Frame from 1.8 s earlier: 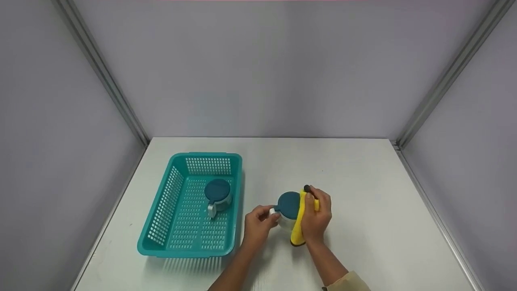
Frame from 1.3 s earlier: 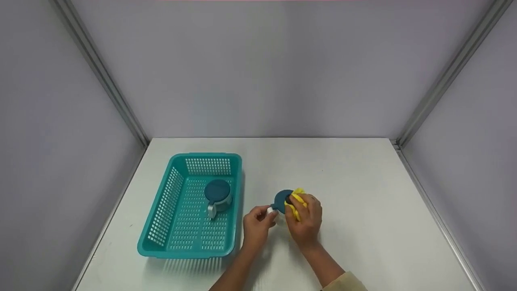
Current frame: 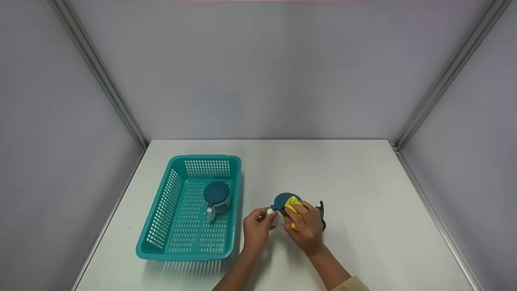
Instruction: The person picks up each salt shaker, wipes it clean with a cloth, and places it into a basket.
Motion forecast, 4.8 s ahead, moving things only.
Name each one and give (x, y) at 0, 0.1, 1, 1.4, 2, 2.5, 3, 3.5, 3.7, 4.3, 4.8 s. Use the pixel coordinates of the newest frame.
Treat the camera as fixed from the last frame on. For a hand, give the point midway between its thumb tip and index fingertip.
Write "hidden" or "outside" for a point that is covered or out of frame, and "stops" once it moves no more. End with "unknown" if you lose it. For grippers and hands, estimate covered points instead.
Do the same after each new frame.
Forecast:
clear salt shaker with blue lid: (285, 207) (285, 207) (285, 204) (284, 203) (282, 201) (280, 201) (284, 203) (282, 201) stops
yellow cloth with black trim: (298, 213) (299, 213) (293, 218) (292, 219) (288, 225) (288, 229) (288, 225) (288, 229) (288, 232) (290, 230) (293, 219)
left hand: (273, 211) (273, 210) (270, 207) (270, 206) (268, 203) (266, 204) (269, 207) (268, 205) (268, 204) (264, 203) (264, 204)
right hand: (285, 213) (286, 214) (278, 220) (277, 222) (272, 226) (268, 230) (271, 222) (267, 226) (267, 229) (274, 228) (285, 216)

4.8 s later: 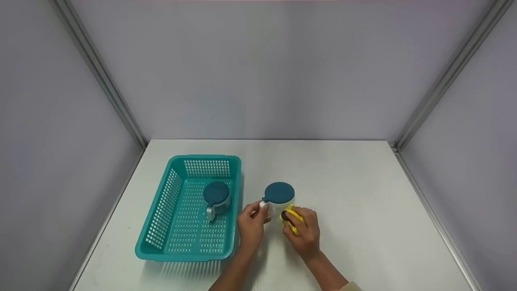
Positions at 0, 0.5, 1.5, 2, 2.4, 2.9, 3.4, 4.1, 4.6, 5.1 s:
right hand: (285, 217) (283, 215) (279, 225) (286, 216) (290, 212) (289, 216) (295, 214) (300, 210) (304, 205) (306, 202)

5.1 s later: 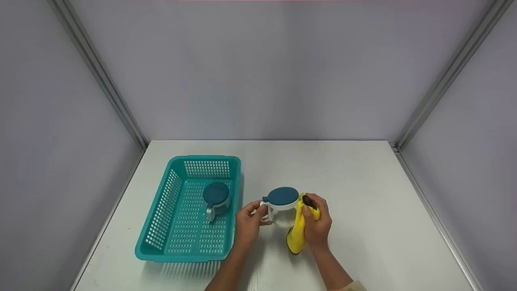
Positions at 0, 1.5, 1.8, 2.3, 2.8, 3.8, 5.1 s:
clear salt shaker with blue lid: (284, 205) (290, 205) (288, 203) (281, 198) (278, 197) (268, 192) (235, 186)
yellow cloth with black trim: (300, 225) (298, 231) (295, 229) (291, 222) (284, 222) (289, 227) (303, 236)
left hand: (265, 204) (273, 206) (272, 205) (266, 203) (262, 200) (252, 196) (217, 192)
right hand: (305, 202) (312, 201) (314, 201) (294, 209) (270, 224) (275, 229) (288, 218)

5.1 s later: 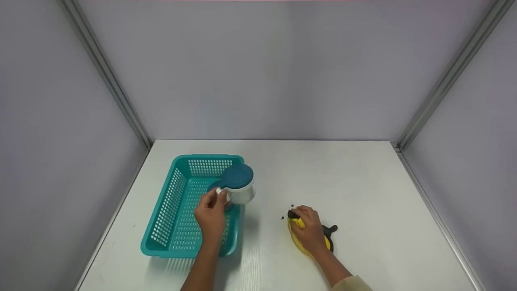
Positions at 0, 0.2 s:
clear salt shaker with blue lid: (238, 184) (225, 183)
left hand: (221, 189) (208, 190)

